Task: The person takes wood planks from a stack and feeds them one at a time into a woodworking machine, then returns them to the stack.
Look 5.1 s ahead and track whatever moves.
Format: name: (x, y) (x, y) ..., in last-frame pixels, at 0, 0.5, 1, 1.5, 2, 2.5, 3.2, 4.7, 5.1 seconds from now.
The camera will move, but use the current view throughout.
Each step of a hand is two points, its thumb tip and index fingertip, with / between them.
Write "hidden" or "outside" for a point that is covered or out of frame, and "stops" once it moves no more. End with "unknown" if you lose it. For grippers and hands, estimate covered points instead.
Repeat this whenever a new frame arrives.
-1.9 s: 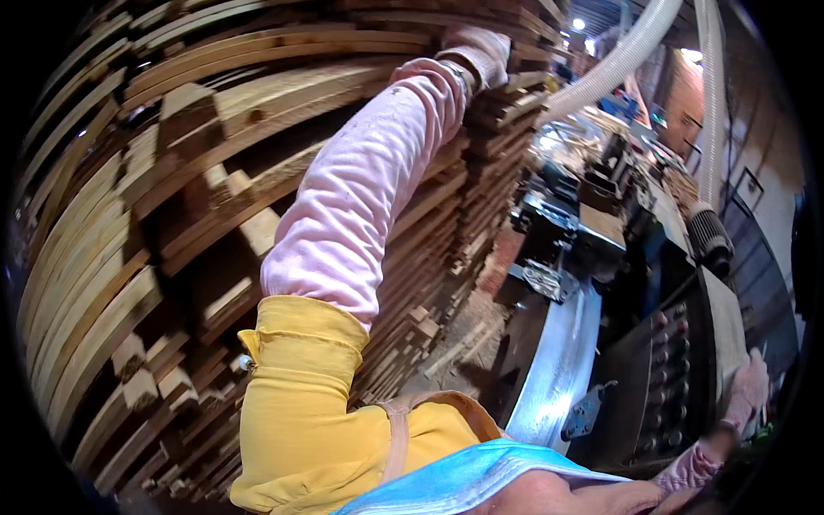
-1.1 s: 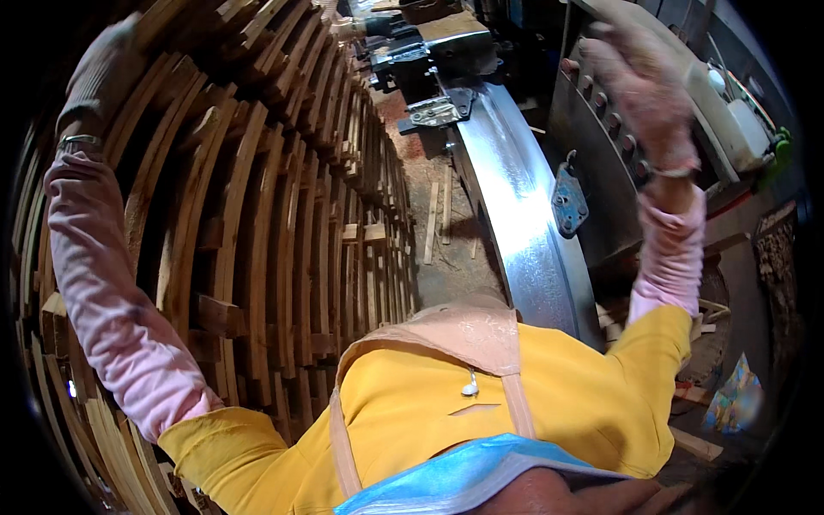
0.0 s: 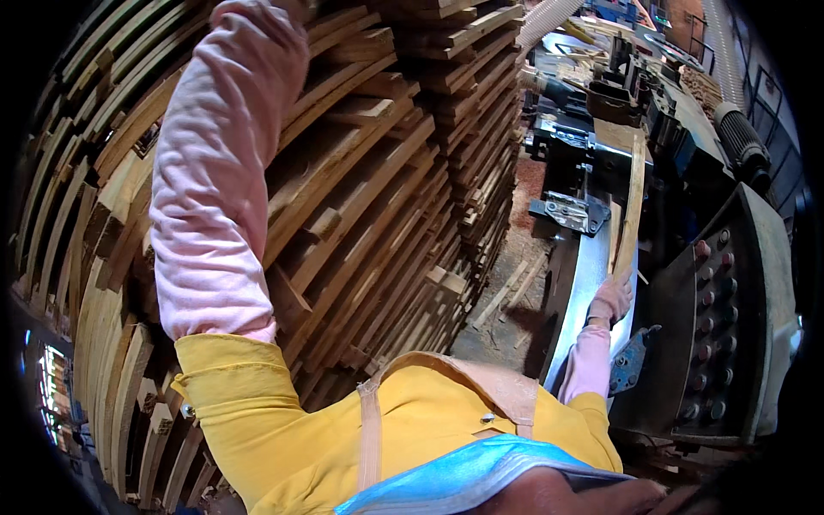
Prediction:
wooden plank: (614, 234) (613, 210) hidden hidden hidden hidden hidden hidden hidden
wooden plank: (632, 212) (599, 307) (620, 243) (621, 222) hidden hidden hidden hidden hidden
wooden plank: hidden hidden (408, 15) (555, 238) (602, 260) hidden hidden hidden hidden
wooden plank: hidden hidden (414, 25) (581, 236) (605, 273) (606, 222) hidden hidden hidden
wooden plank: hidden hidden hidden hidden hidden hidden (410, 92) (595, 227) hidden
wooden plank: hidden hidden hidden hidden hidden hidden (428, 71) (606, 288) (616, 239)
left hand: outside (246, 26)/(243, 16) (463, 15)/outside (552, 317)/(552, 309) (561, 179)/(575, 165) outside (568, 141)/(561, 135) outside (135, 174)/(142, 102)
right hand: (614, 278)/(630, 271) (577, 381)/(590, 370) (600, 262)/(613, 260) (523, 330)/(539, 300) (593, 341)/(599, 336) (578, 263)/(585, 255) (598, 222)/(645, 179) (593, 349)/(605, 337) (604, 275)/(612, 266)

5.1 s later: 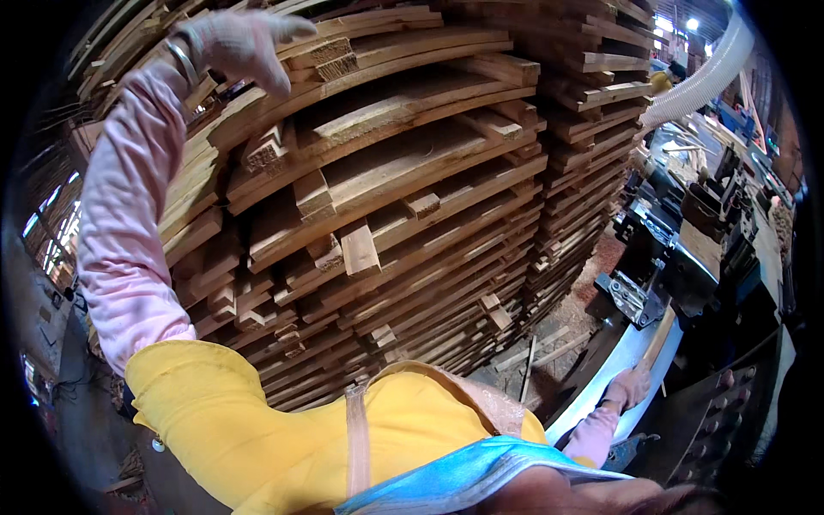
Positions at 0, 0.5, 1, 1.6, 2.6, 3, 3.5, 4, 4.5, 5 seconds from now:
wooden plank: hidden (446, 90) (568, 232) (655, 335) hidden hidden hidden hidden hidden hidden
wooden plank: hidden (453, 75) (582, 231) (680, 321) (654, 342) (662, 324) hidden hidden hidden hidden
wooden plank: hidden hidden outside hidden (365, 19) (397, 53) (616, 189) (648, 348) (669, 306) hidden
wooden plank: hidden hidden hidden hidden (406, 38) (406, 40) (627, 188) (668, 352) (630, 378) (654, 351)
wooden plank: hidden hidden hidden hidden hidden hidden hidden hidden (417, 30) (477, 45)
wooden plank: hidden hidden hidden hidden hidden hidden hidden hidden (433, 20) (508, 37)
left hand: (277, 81)/(306, 25) (538, 145)/(555, 123) (486, 57)/(468, 37) (365, 19)/(358, 13) (338, 31)/(344, 22) (381, 74)/(373, 51) (629, 254)/(637, 241) (535, 48)/(558, 18) (427, 28)/(423, 11) (444, 51)/(458, 25)
right hand: (632, 370)/(642, 365) (611, 202)/(663, 97) (572, 370)/(607, 337) (634, 375)/(656, 379) (625, 372)/(637, 370) (601, 328)/(615, 320) (583, 347)/(626, 314) (618, 401)/(638, 398) (578, 429)/(602, 421) (619, 390)/(631, 385)

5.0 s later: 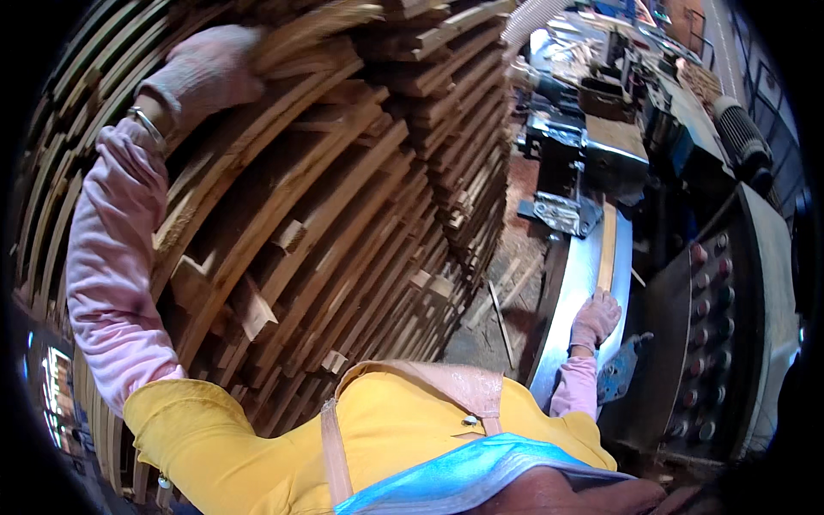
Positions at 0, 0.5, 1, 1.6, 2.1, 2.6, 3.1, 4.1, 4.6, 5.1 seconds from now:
wooden plank: (606, 251) (606, 232) hidden hidden hidden hidden hidden hidden hidden hidden
wooden plank: (277, 54) (513, 136) (595, 246) hidden hidden hidden hidden hidden hidden hidden
wooden plank: (277, 39) (525, 134) (619, 237) (593, 288) (600, 233) (602, 233) hidden hidden hidden hidden
wooden plank: hidden hidden hidden (208, 92) (159, 112) (318, 228) (554, 311) (579, 289) (598, 241) (596, 247)
wooden plank: hidden hidden hidden hidden hidden (295, 243) (579, 250) (587, 297) (616, 236) (613, 267)
left hand: (246, 79)/(253, 44) (531, 225)/(534, 215) (433, 48)/(452, 6) (194, 132)/(193, 76) (151, 62)/(154, 30) (319, 193)/(324, 151) (182, 136)/(172, 93) unknown
right hand: (590, 301)/(600, 291) (516, 289)/(556, 248) (592, 315)/(609, 299) (573, 360)/(585, 350) (588, 273)/(597, 262) (400, 263)/(378, 204) (561, 334)/(570, 325) (562, 378)/(592, 364) (599, 297)/(618, 281) (588, 329)/(606, 315)

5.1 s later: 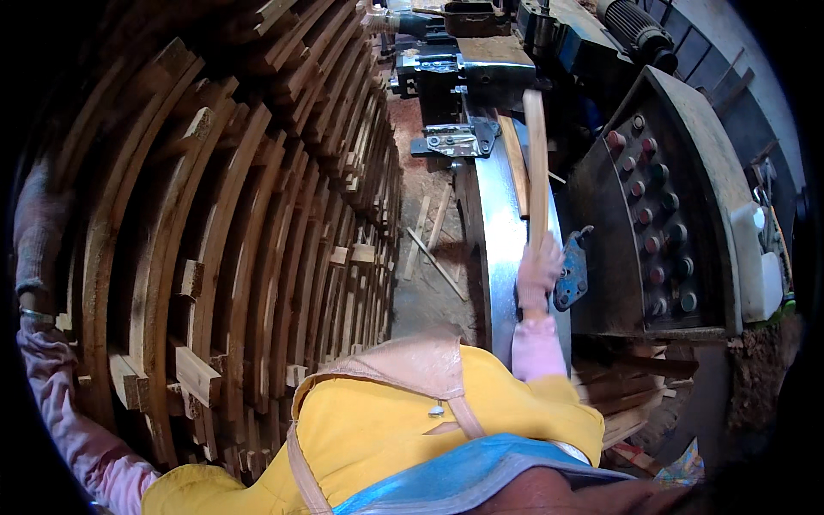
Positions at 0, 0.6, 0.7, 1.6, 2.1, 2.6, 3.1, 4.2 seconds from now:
wooden plank: (537, 180) (525, 200) (525, 215) (517, 132) hidden hidden hidden hidden
wooden plank: hidden (84, 136) (85, 129) (460, 131) (512, 153) hidden hidden hidden
wooden plank: hidden (69, 131) (71, 123) (474, 131) (531, 118) (530, 209) (517, 165) hidden
wooden plank: hidden hidden hidden hidden hidden (89, 123) (116, 74) (520, 159)
wooden plank: hidden hidden hidden hidden hidden (80, 113) (109, 64) (539, 134)
left hand: (60, 190)/(48, 138) (66, 192)/(55, 151) (63, 190)/(54, 147) (427, 68)/(434, 60) (169, 9)/outside (67, 158)/(64, 104) (92, 139)/(88, 84) (168, 11)/outside
right hand: (529, 247)/(544, 229) (521, 281)/(530, 265) (520, 305)/(529, 291) (475, 241)/(504, 206) (527, 200)/(540, 187) (524, 280)/(534, 271) (515, 212)/(525, 203) (531, 209)/(547, 198)

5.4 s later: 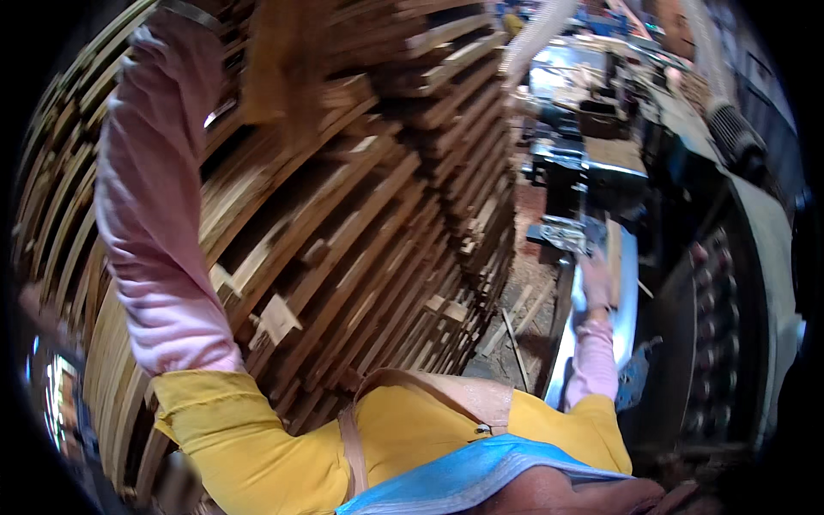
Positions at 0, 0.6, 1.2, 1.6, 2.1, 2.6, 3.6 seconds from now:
wooden plank: (303, 71) (588, 269) (617, 256) (617, 256) hidden hidden hidden
wooden plank: (264, 58) (565, 234) (484, 193) (608, 266) (595, 243) (600, 236) hidden
wooden plank: (277, 58) (561, 228) (497, 192) (576, 264) (626, 215) (600, 322) (600, 240)
left hand: outside (574, 199)/(575, 187) (507, 166)/(496, 150) (573, 251)/(570, 231) (599, 181)/(593, 119) (385, 118)/(353, 100) (565, 298)/(566, 293)
right hand: (579, 254)/(588, 243) (560, 362)/(578, 350) (558, 258)/(568, 242) (549, 370)/(564, 354) (609, 300)/(619, 292) (574, 401)/(585, 393) (553, 356)/(590, 317)

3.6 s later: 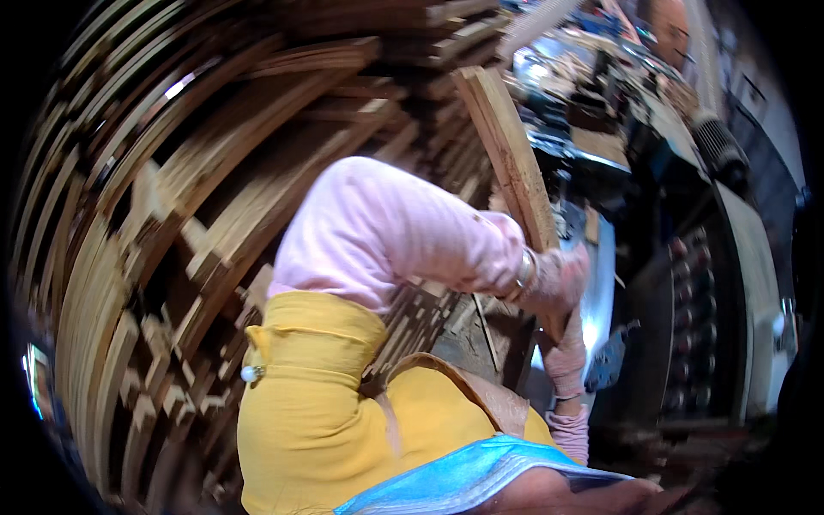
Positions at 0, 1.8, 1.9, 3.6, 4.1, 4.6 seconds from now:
wooden plank: hidden outside (402, 8) (588, 261) (591, 230) hidden
wooden plank: hidden hidden hidden (262, 28) (435, 77) (570, 293)
wooden plank: hidden hidden hidden (279, 25) (457, 73) (575, 302)
left hand: (554, 277)/(556, 272) outside (461, 19)/outside outside unknown
right hand: (539, 333)/(576, 296) (575, 214)/(603, 193) (568, 213)/(602, 184) (575, 323)/(581, 316) (512, 210)/(558, 158) (544, 367)/(575, 353)

